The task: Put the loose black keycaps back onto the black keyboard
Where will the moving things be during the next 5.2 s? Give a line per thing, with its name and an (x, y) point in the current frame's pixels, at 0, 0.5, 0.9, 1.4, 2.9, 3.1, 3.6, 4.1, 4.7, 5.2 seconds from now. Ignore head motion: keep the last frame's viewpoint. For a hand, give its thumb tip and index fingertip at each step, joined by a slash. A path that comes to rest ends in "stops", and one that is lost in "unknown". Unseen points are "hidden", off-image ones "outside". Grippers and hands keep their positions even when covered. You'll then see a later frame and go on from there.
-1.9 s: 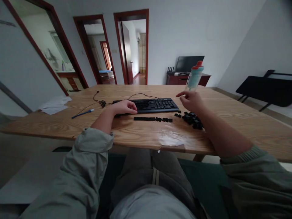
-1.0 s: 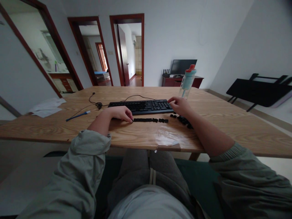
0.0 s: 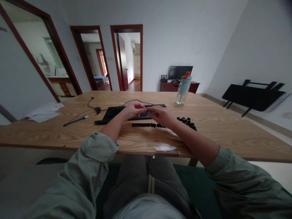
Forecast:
small black keycap: (146, 110) (148, 109) (158, 103) (158, 107) stops
left hand: (148, 110)/(146, 111) (150, 111)/(149, 110) (133, 100)/(134, 96) (132, 103)/(133, 99) (132, 109)/(135, 105) (133, 109)/(135, 105) (133, 109)/(135, 106) (133, 109)/(135, 106) stops
right hand: (150, 114)/(146, 110) (150, 113)/(147, 111) (158, 103)/(156, 102) (159, 107)/(158, 107) (161, 110)/(157, 107) (161, 109)/(155, 105) (161, 110)/(157, 108) (161, 110)/(157, 107) (160, 108)/(158, 106) (157, 106)/(157, 106)

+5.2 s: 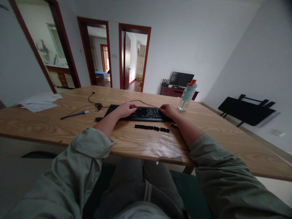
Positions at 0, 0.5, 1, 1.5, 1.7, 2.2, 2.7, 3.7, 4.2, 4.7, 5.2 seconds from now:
left hand: (136, 110)/(137, 109) (136, 110)/(137, 109) (137, 110)/(137, 109) (136, 110)/(137, 109) (137, 110)/(138, 110) (137, 110)/(138, 110) (137, 110)/(138, 110) (137, 111)/(138, 110) (138, 113)/(139, 112) (139, 116)/(138, 114) (136, 110)/(136, 111)

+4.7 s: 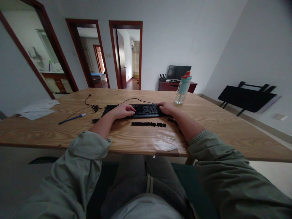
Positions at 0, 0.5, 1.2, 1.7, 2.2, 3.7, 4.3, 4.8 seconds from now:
left hand: (135, 114)/(135, 112) (132, 109)/(132, 109) (130, 108)/(130, 107) (129, 109)/(129, 109) (130, 110)/(130, 108) (111, 112)/(111, 113) (103, 109)/(100, 108) (91, 125)/(93, 117)
right hand: (160, 108)/(157, 107) (154, 105)/(156, 105) (153, 104)/(154, 106) (152, 105)/(153, 106) (151, 104)/(150, 105) (182, 101)/(182, 103) (185, 107)/(185, 108) (184, 111)/(183, 112)

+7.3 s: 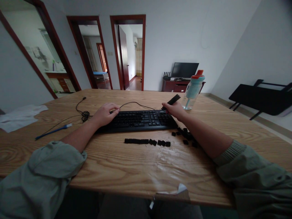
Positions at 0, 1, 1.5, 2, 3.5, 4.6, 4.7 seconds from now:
right hand: (163, 104)/(166, 109) (161, 107)/(163, 110) (164, 103)/(163, 110) (158, 106)/(158, 108) (164, 107)/(166, 111) (162, 106)/(162, 108) (162, 107)/(161, 107)

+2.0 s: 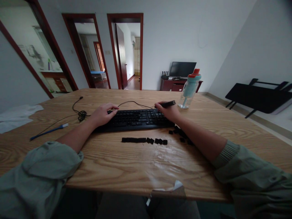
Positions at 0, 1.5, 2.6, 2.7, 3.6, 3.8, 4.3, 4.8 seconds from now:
right hand: (156, 105)/(156, 107) (162, 106)/(163, 110) (160, 105)/(159, 107) (159, 106)/(159, 106) (159, 107)/(162, 110) (159, 110)/(160, 112) (160, 107)/(162, 111) (158, 114)/(158, 114)

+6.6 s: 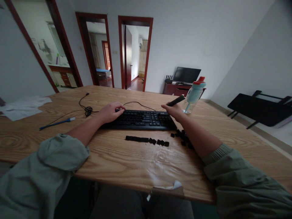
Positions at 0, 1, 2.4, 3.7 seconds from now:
long flat black tool: (174, 102) (210, 111) (195, 120) (195, 120)
left hand: (123, 111)/(125, 111) (165, 117)/(165, 115) (145, 125)/(145, 123) (145, 131)/(147, 131)
right hand: (162, 105)/(165, 108) (205, 116)/(206, 115) (191, 123)/(196, 124) (191, 124)/(195, 126)

